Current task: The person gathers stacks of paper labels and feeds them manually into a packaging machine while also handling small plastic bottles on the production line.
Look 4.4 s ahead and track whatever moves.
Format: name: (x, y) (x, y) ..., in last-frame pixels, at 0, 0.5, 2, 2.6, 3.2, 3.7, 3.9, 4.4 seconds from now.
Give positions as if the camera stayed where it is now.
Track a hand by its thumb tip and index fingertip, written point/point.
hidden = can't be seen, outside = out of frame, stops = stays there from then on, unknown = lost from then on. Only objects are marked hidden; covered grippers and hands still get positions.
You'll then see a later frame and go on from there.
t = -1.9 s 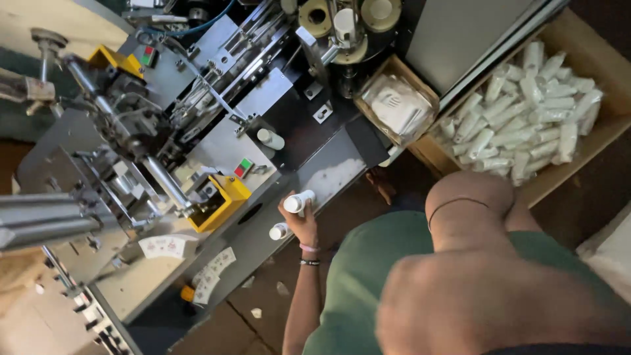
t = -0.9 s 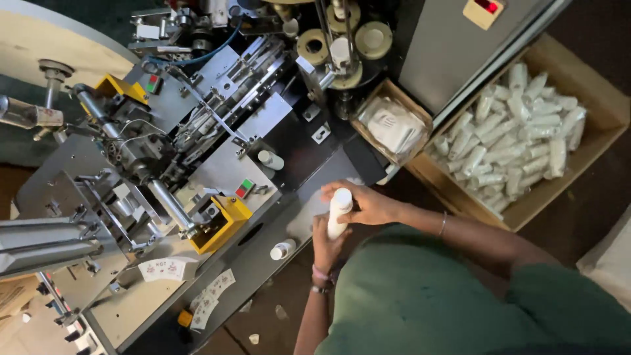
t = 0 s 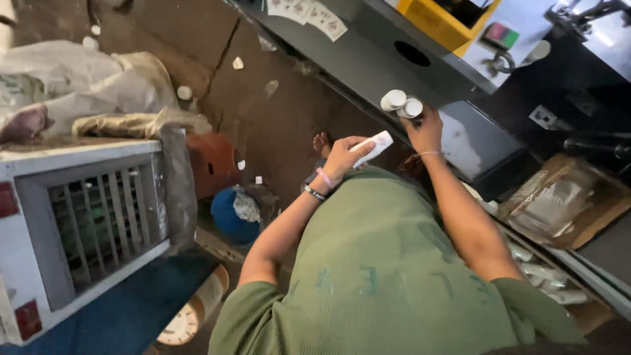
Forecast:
stack of white paper cups: (372, 147) (378, 145) (493, 165) (279, 169) (425, 145) (364, 157) (368, 155) (433, 147)
left hand: (372, 146)/(373, 144) (382, 146)/(379, 140) (445, 163)/(445, 174) (287, 168)/(279, 166) (405, 174)/(408, 144) (365, 174)/(362, 146) (371, 175)/(368, 144) (410, 178)/(412, 148)
right hand: (403, 119)/(418, 104) (414, 131)/(433, 119) (532, 153)/(549, 136) (447, 141)/(465, 134) (420, 159)/(424, 136) unknown

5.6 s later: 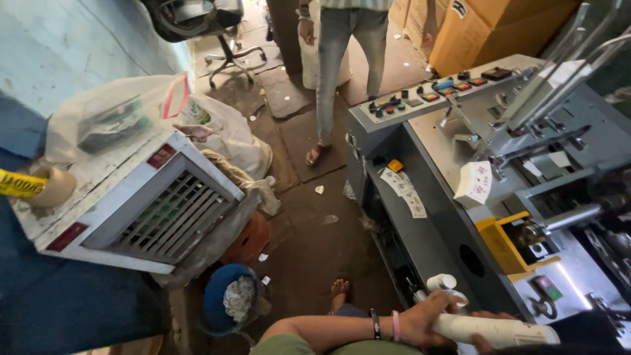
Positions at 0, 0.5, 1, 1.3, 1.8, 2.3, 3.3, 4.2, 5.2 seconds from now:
stack of white paper cups: (493, 331) (463, 325) (469, 325) (429, 330) (417, 317) (422, 307) (398, 309) (483, 286) (426, 323)
stack of white paper cups: hidden hidden hidden outside (478, 315) (468, 321) (469, 309) hidden (464, 311)
left hand: (451, 346)/(462, 305) (446, 317)/(454, 325) (458, 341)/(466, 327) (435, 340)/(432, 327) (419, 326)/(419, 312) (426, 316)/(421, 301) (400, 321)/(410, 306) (490, 297)/(516, 276) (438, 329)/(442, 324)

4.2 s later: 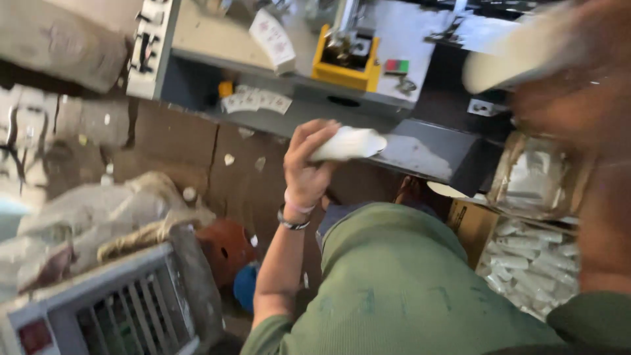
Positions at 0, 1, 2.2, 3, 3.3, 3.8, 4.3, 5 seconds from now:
stack of white paper cups: (345, 144) (363, 183) (415, 153) stops
stack of white paper cups: (518, 54) (419, 153) (382, 149) stops
bunch of curved printed paper labels: hidden hidden hidden hidden hidden hidden (220, 17) outside
left hand: (347, 159)/(339, 129) (367, 186)/(369, 176) (302, 163)/(318, 163) (261, 166)/(275, 182) (212, 138)/(227, 152) (203, 99)/(213, 104) (185, 96)/(196, 91) (156, 2)/outside
right hand: (455, 117)/(456, 84) (409, 156)/(422, 141) (389, 171)/(390, 167) (274, 200)/(273, 198) (228, 172)/(232, 173) (212, 109)/(214, 104) (242, 55)/(251, 44) (138, 47)/(157, 35)

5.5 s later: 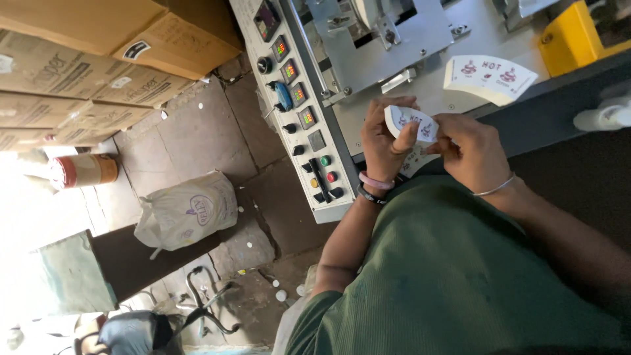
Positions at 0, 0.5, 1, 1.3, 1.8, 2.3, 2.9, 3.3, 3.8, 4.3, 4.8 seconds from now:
bunch of curved printed paper labels: (411, 123) (370, 120) (387, 127) (393, 112) (418, 111) (418, 111) (418, 111) (418, 111) (418, 111) (418, 111) hidden
bunch of curved printed paper labels: hidden hidden hidden hidden (466, 77) (393, 117) (404, 118) (393, 122) (396, 119) (383, 148) (428, 107)
left hand: (416, 123)/(411, 103) (343, 117)/(344, 111) (394, 147)/(375, 128) (388, 124)/(367, 90) (423, 138)/(424, 118) (407, 109)/(397, 80) (427, 119)/(418, 97) (403, 106)/(407, 111) unknown
right hand: (439, 141)/(428, 125) (416, 132)/(413, 120) (402, 160)/(405, 148) (415, 135)/(409, 120) (481, 101)/(484, 79) (417, 157)/(423, 144) (432, 148)/(440, 138) (426, 144)/(438, 140) (417, 141)/(414, 124) (413, 168)/(418, 162) (435, 125)/(428, 107)

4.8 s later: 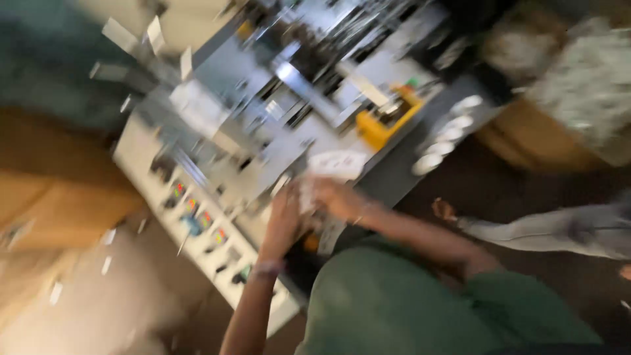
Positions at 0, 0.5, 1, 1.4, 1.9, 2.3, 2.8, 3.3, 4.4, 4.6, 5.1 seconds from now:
bunch of curved printed paper labels: (306, 194) (290, 205) (265, 218) (265, 218) hidden hidden hidden hidden hidden hidden hidden
bunch of curved printed paper labels: hidden (331, 159) (295, 197) (300, 192) (273, 203) (289, 211) (285, 210) (281, 212) stops
left hand: (314, 220)/(300, 185) (313, 219)/(299, 192) (298, 188)/(285, 176) (308, 189)/(293, 178) (244, 209)/(239, 201) (270, 218)/(276, 214) (288, 224)/(265, 192) (296, 223)/(281, 189) (360, 244)/(346, 240) (360, 245)/(348, 244) (349, 238)/(349, 238)
right hand: (314, 205)/(303, 195) (346, 171)/(345, 159) (312, 228)/(307, 207) (322, 208)/(320, 203) (305, 210)/(299, 201) (311, 247)/(302, 226) (307, 216)/(295, 206) (339, 179)/(337, 168) outside outside (377, 155)/(375, 147)

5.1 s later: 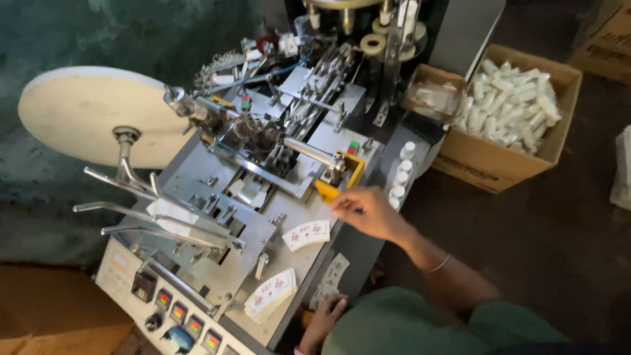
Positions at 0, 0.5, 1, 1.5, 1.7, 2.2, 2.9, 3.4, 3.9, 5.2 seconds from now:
bunch of curved printed paper labels: hidden hidden hidden hidden hidden (301, 214) (272, 295) (260, 302) (267, 300) (264, 291)
left hand: (347, 304)/(348, 304) (345, 307)/(351, 309) (350, 307)/(357, 312) (348, 293)/(355, 286) (358, 302)/(362, 291) (320, 299)/(314, 285) (276, 295)/(263, 282) (245, 305)/(245, 304) (265, 307)/(265, 303) (286, 302)/(253, 300)
right hand: (335, 217)/(333, 211) (619, 154)/outside outside (354, 212)/(350, 195) (334, 226)/(332, 212) (316, 226)/(313, 214) (305, 298)/(289, 290) (291, 300)/(279, 293) (316, 306)/(298, 289) (324, 267)/(308, 269)

